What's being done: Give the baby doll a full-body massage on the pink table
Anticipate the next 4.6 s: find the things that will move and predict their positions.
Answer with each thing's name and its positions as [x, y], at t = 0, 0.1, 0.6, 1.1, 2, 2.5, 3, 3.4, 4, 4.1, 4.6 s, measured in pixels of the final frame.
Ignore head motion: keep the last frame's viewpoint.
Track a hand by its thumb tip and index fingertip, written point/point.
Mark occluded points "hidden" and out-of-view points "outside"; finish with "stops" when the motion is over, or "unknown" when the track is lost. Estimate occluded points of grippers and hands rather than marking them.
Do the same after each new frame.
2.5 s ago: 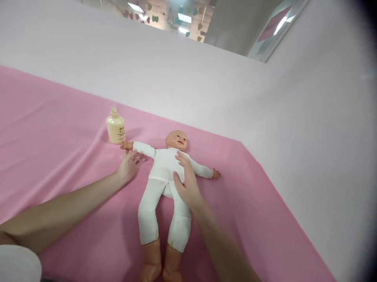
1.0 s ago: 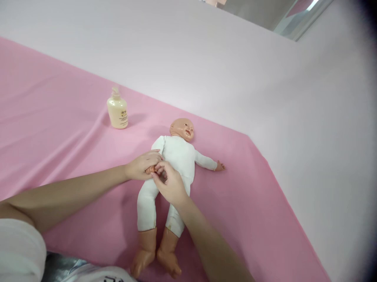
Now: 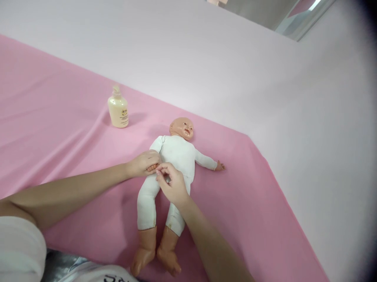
left hand: [162, 171]/[159, 169] [162, 171]/[159, 169] [161, 165]/[164, 164] [163, 168]/[163, 165] [162, 168]/[162, 161] [161, 169]/[161, 168] [159, 167]/[162, 168] [157, 164]/[162, 167] [159, 166]/[152, 171] [159, 166]/[153, 172] [157, 168]/[148, 172]
right hand: [158, 172]/[156, 172] [159, 171]/[157, 170] [162, 168]/[159, 163] [162, 168]/[161, 161] [159, 171]/[158, 159] [158, 171]/[156, 168] [159, 170]/[160, 170] [160, 171]/[161, 170] [158, 173]/[155, 171] [158, 173]/[155, 171] [158, 175]/[155, 174]

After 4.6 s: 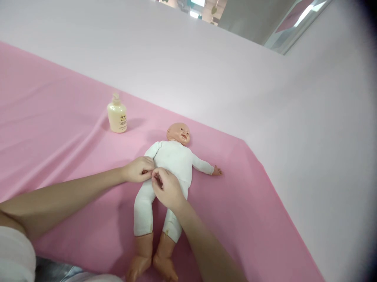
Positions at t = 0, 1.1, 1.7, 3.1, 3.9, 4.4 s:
left hand: [155, 173]/[145, 176] [156, 156]/[148, 166] [144, 136]/[137, 150] [125, 129]/[126, 141] [154, 263]/[154, 237] [145, 233]/[158, 222]
right hand: [155, 180]/[152, 179] [153, 180]/[149, 180] [153, 181]/[149, 181] [141, 221]/[129, 209] [140, 207]/[139, 193] [136, 233]/[135, 201]

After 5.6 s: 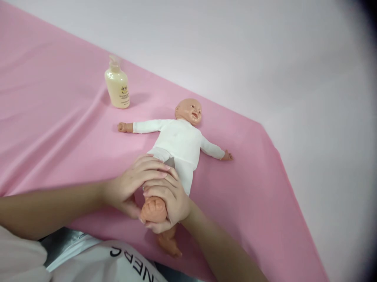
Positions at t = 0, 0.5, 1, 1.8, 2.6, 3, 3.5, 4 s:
left hand: [151, 224]/[168, 177] [152, 221]/[167, 174] [156, 214]/[168, 173] [158, 205]/[171, 177] stops
right hand: [138, 231]/[139, 196] [142, 225]/[145, 197] [158, 216]/[147, 196] [144, 222]/[147, 201] [156, 199]/[150, 201] [155, 182]/[151, 197] [145, 204]/[146, 198] [163, 176]/[150, 200]

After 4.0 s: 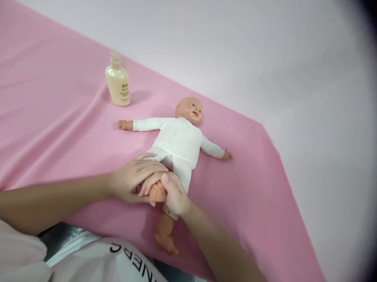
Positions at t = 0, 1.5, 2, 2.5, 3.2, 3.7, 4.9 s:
left hand: [157, 204]/[169, 174] [151, 213]/[168, 181] [142, 224]/[154, 191] [139, 223]/[146, 223] [152, 254]/[168, 236] [159, 256]/[178, 231] [158, 246]/[163, 239]
right hand: [161, 173]/[148, 197] [157, 165]/[145, 161] [142, 183]/[134, 162] [163, 163]/[154, 161] [168, 160]/[163, 160] [162, 160]/[157, 159] [165, 219]/[160, 220]

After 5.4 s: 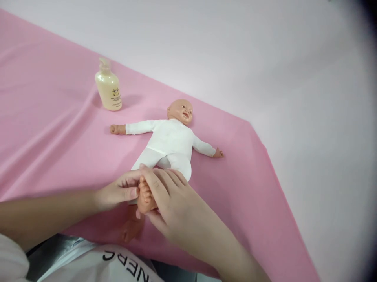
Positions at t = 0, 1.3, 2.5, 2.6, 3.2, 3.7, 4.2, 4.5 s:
left hand: [140, 191]/[150, 199] [146, 181]/[144, 178] [146, 183]/[144, 180] [147, 184]/[144, 180] [146, 186]/[144, 184] [145, 195]/[145, 191] [143, 189]/[143, 186] [143, 189]/[143, 188]
right hand: [149, 203]/[136, 176] [140, 232]/[132, 232] [136, 240]/[141, 239] [136, 240]/[141, 239] [135, 239]/[141, 239] [124, 247]/[127, 250] [138, 252]/[150, 205] [142, 243]/[152, 203]

